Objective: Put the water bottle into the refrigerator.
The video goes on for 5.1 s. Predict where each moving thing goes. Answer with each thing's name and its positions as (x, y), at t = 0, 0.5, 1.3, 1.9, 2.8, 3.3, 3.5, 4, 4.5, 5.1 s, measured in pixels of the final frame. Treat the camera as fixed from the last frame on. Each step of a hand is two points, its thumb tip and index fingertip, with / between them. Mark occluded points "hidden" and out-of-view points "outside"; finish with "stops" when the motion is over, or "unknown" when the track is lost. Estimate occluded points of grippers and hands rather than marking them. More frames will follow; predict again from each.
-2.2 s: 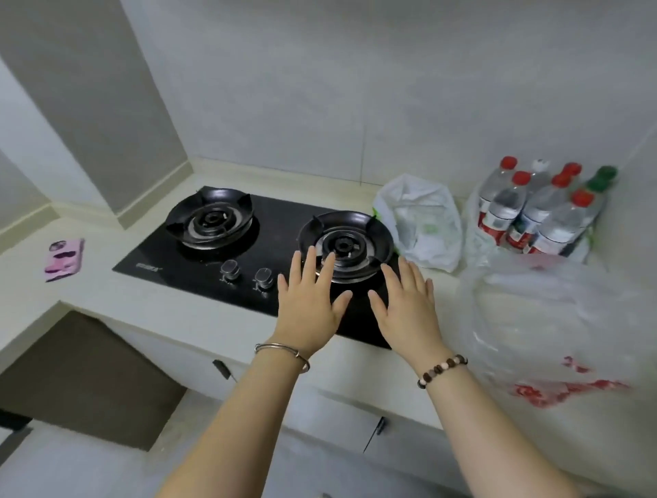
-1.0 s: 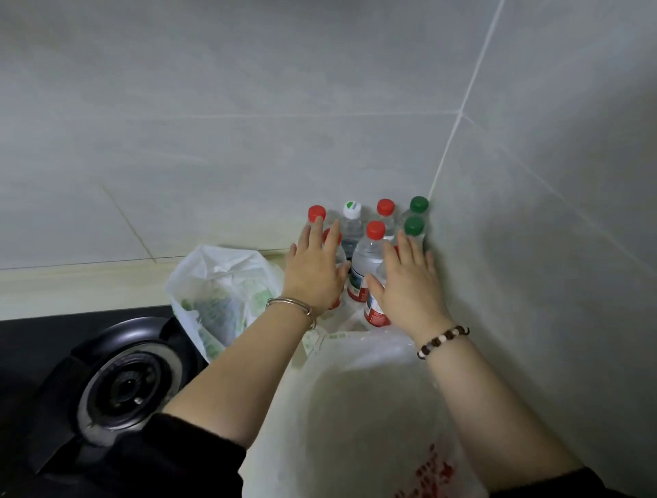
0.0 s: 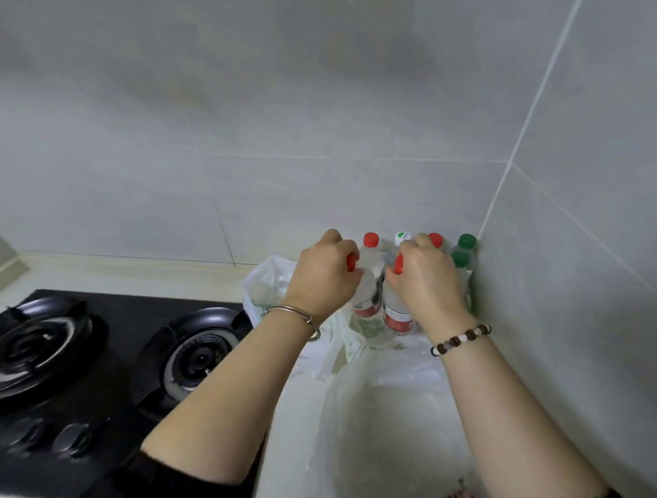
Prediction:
red-capped water bottle: (362, 293) outside hidden hidden hidden hidden hidden hidden hidden hidden
red-capped water bottle: (397, 301) outside hidden hidden hidden hidden hidden hidden hidden hidden
left hand: (355, 266)/(352, 260) outside unknown
right hand: (390, 260)/(402, 254) outside/(13, 437) unknown

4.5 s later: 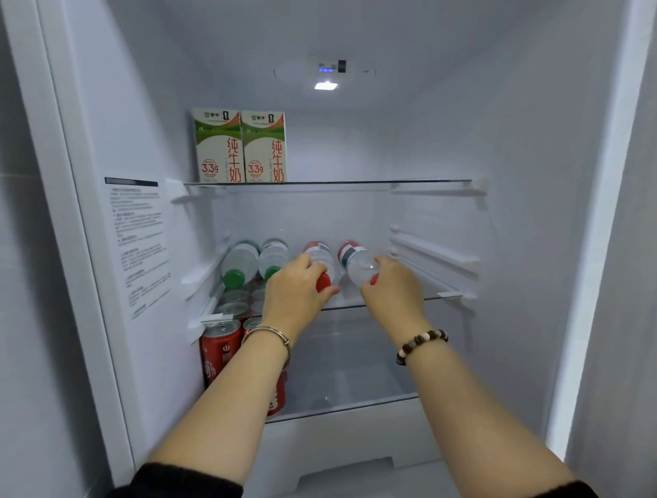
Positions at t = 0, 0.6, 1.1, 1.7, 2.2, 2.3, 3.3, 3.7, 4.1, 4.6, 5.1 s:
red-capped water bottle: (321, 264) (304, 257) (302, 256) (299, 256) (300, 268) (300, 268) hidden hidden hidden hidden hidden
red-capped water bottle: (359, 263) (334, 257) (331, 256) (330, 256) (332, 267) (332, 267) hidden hidden hidden hidden hidden
left hand: (337, 298)/(319, 283) (322, 273)/(314, 247) (311, 270)/(301, 250) (305, 267)/(302, 267) (370, 396)/(376, 359) (388, 441)/(393, 394) unknown
right hand: (376, 276)/(373, 263) (343, 269)/(345, 269) (332, 275)/(333, 265) (332, 275)/(340, 279) (397, 394)/(413, 360) (415, 439)/(432, 399) unknown

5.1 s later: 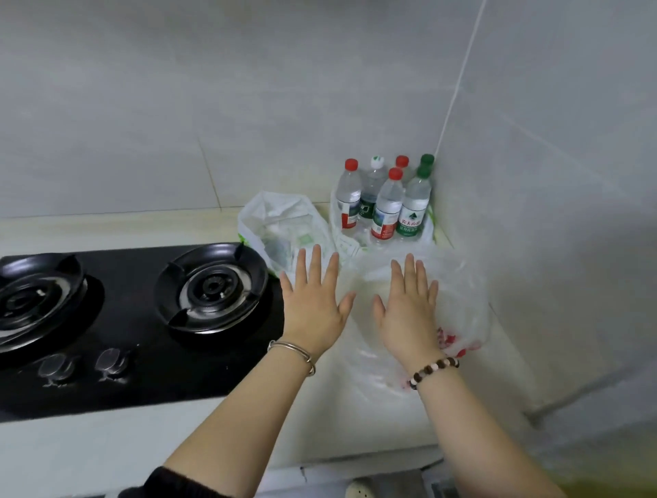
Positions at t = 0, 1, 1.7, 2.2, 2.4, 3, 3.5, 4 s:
red-capped water bottle: (387, 206) (392, 202) (394, 212) (364, 200) (332, 201) outside hidden hidden
green-capped water bottle: (414, 203) (415, 201) (419, 210) (396, 195) (368, 200) outside hidden hidden
left hand: (352, 289)/(332, 251) (400, 210)/(391, 185) (410, 207)/(392, 195) (379, 198)/(361, 181) (348, 202)/(327, 181) outside unknown
right hand: (377, 291)/(398, 257) (408, 198)/(415, 181) (405, 207)/(420, 190) (384, 193)/(401, 171) (352, 199)/(368, 174) outside unknown

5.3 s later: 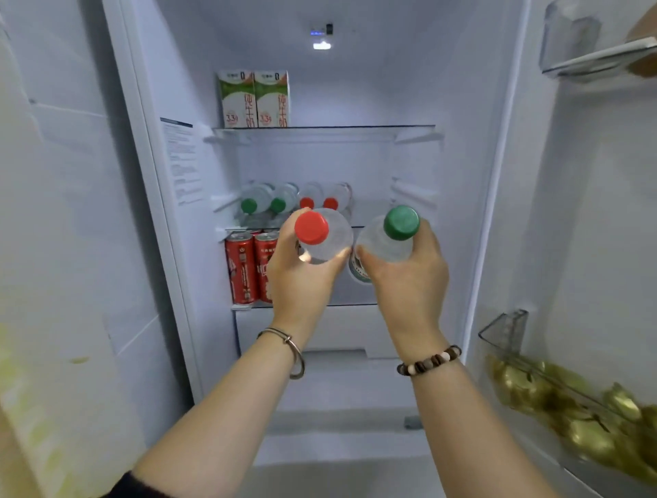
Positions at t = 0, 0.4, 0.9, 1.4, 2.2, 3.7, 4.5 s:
red-capped water bottle: (324, 234) (328, 179) (357, 191) (361, 201) (356, 197) (354, 193) (354, 202)
green-capped water bottle: (383, 242) (380, 185) (384, 189) (379, 198) (378, 198) (373, 190) (376, 201)
left hand: (351, 246)/(310, 214) (349, 188)/(323, 163) (363, 208)/(352, 173) (367, 213)/(367, 184) (370, 207)/(368, 183) (363, 196)/(364, 181) (406, 388)/(419, 373)
right hand: (356, 244)/(389, 217) (364, 180)/(397, 169) (374, 187)/(402, 176) (376, 212)/(386, 202) (386, 206)/(399, 196) (392, 194)/(397, 199) (435, 405)/(448, 389)

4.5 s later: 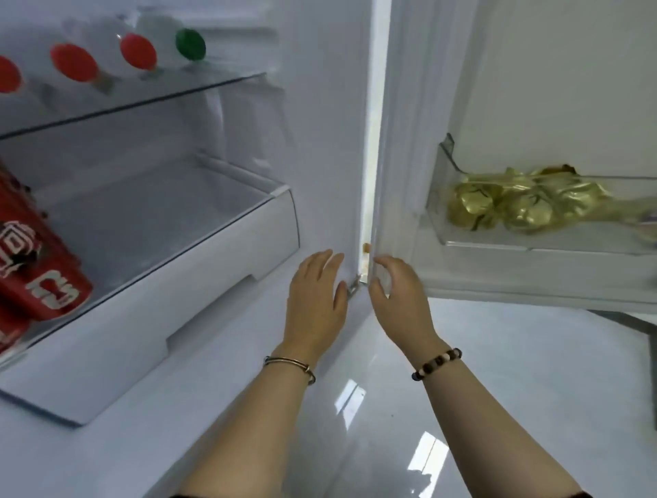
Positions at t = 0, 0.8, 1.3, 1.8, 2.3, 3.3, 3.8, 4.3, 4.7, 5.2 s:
left hand: (342, 280)/(338, 258) outside outside unknown
right hand: (373, 275)/(372, 254) outside outside unknown

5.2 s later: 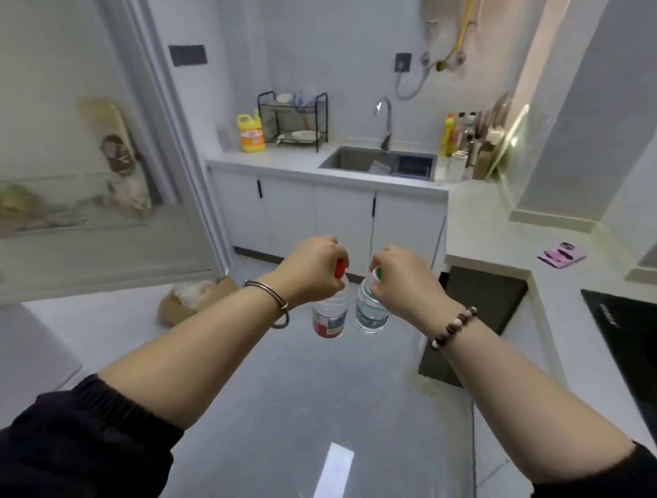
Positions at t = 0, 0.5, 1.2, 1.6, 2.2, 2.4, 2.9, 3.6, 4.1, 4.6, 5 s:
red-capped water bottle: (331, 303) (96, 271) outside outside outside outside outside outside outside outside outside
white-capped water bottle: (373, 303) (163, 268) outside outside outside outside outside outside outside outside outside
left hand: (346, 276)/(350, 260) (76, 247)/(61, 231) outside outside outside outside outside outside outside outside outside
right hand: (374, 271)/(373, 270) (152, 235)/(148, 218) outside outside outside outside outside outside outside outside outside

